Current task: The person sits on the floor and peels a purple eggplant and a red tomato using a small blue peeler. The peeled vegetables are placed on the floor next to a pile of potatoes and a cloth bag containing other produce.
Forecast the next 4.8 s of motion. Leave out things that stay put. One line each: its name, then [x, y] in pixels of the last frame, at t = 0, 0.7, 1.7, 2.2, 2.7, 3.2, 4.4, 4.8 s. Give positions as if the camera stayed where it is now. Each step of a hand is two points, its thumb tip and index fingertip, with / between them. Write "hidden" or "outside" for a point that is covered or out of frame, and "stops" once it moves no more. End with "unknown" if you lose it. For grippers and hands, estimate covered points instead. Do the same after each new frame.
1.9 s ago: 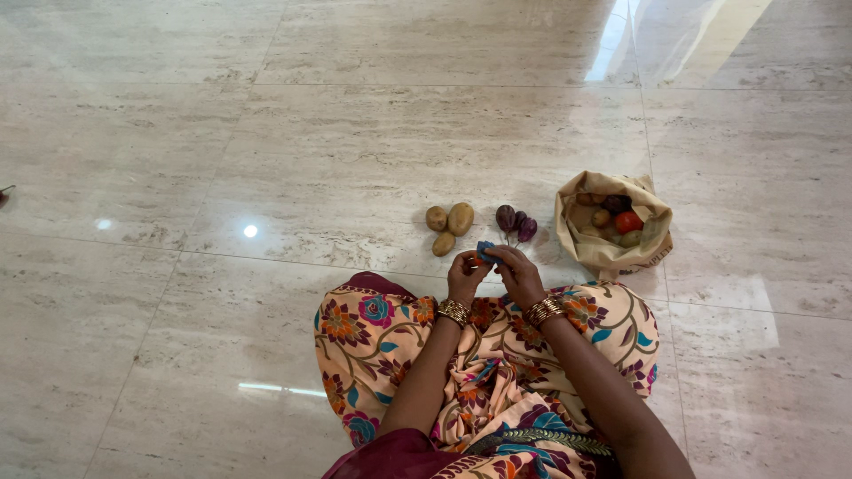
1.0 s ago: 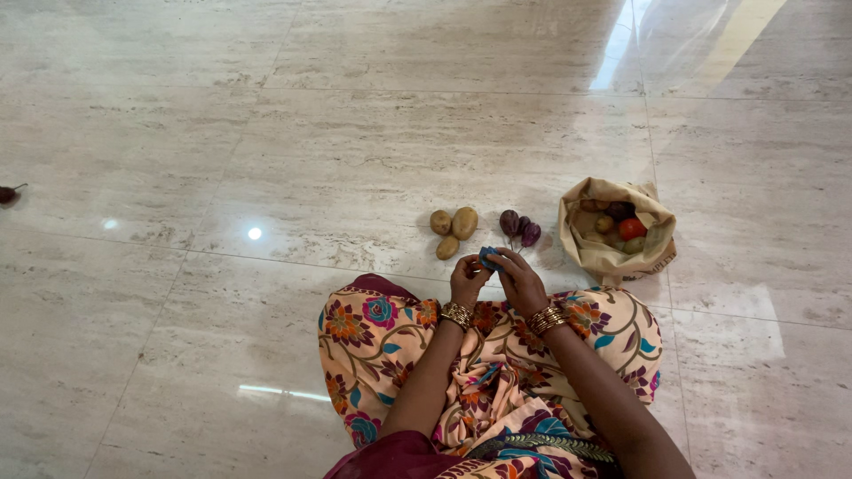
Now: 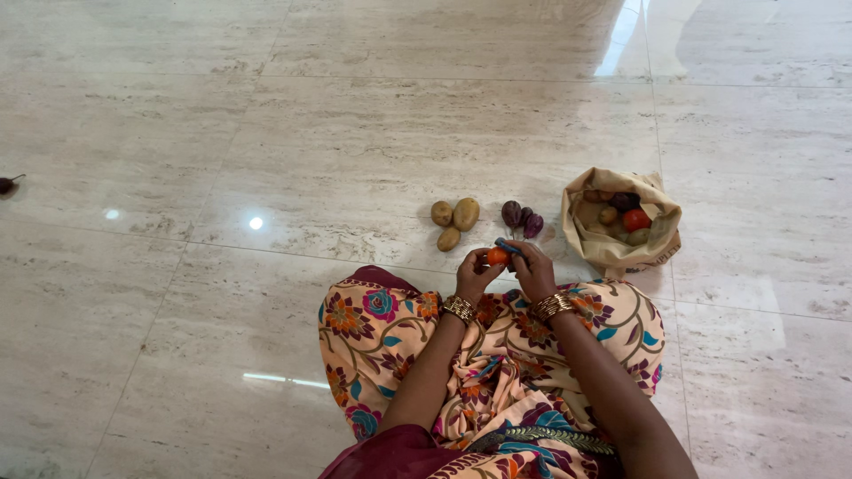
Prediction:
small blue cloth: [507, 247] [489, 252] [489, 253] [509, 248] [491, 252] [502, 247] [508, 250] [490, 250]
right hand: [515, 255]/[508, 240] [500, 266]/[491, 250] [501, 269]/[492, 250] [515, 255]/[509, 239] [501, 267]/[494, 251] [511, 256]/[502, 244] [514, 254]/[506, 242] [501, 269]/[491, 254]

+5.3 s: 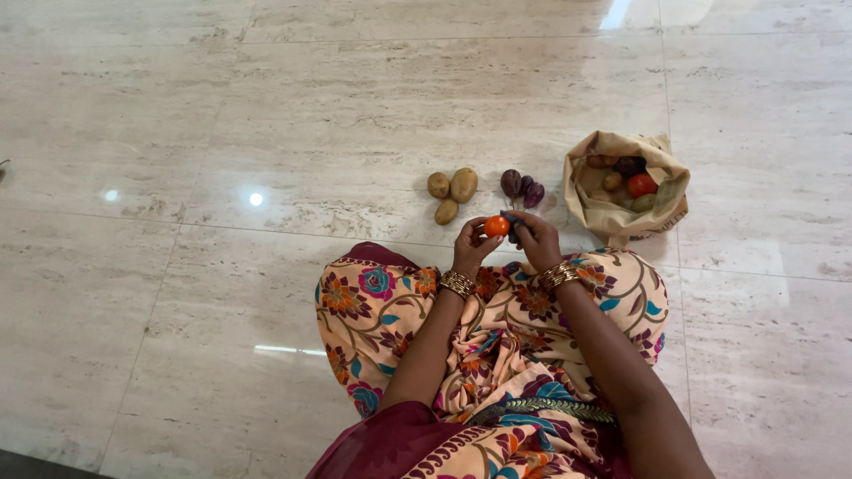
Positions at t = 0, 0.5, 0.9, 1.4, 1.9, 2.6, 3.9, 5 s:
small blue cloth: [510, 222] [490, 220] [506, 220] [496, 219] [508, 222] [491, 221] [516, 217] [517, 217]
right hand: [517, 224]/[508, 212] [502, 237]/[491, 225] [516, 227]/[506, 213] [507, 236]/[497, 223] [516, 228]/[507, 214] [501, 238]/[491, 221] [519, 222]/[513, 209] [522, 220]/[514, 212]

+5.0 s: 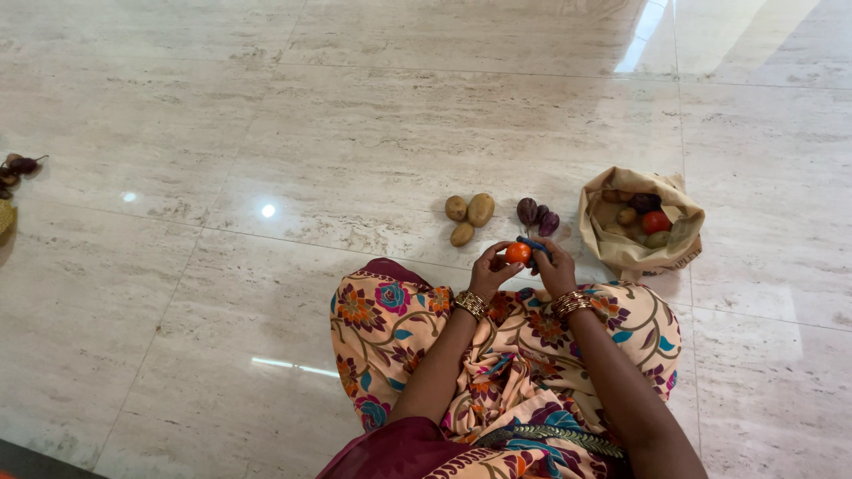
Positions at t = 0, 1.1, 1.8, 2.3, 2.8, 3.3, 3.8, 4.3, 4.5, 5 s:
small red tomato: [518, 253] [520, 255] [505, 254] [518, 255] [499, 252] [516, 256] [508, 257] [514, 255] [507, 257] [517, 253]
small blue cloth: [531, 245] [533, 246] [511, 243] [530, 246] [508, 247] [528, 246] [511, 246] [517, 244] [510, 247] [522, 244]
right hand: [536, 249]/[528, 240] [539, 247]/[527, 241] [522, 259]/[516, 244] [535, 249]/[528, 239] [519, 263]/[510, 251] [534, 252]/[525, 240] [521, 262]/[513, 249] [530, 256]/[521, 241] [519, 263]/[511, 249] [532, 252]/[522, 239]

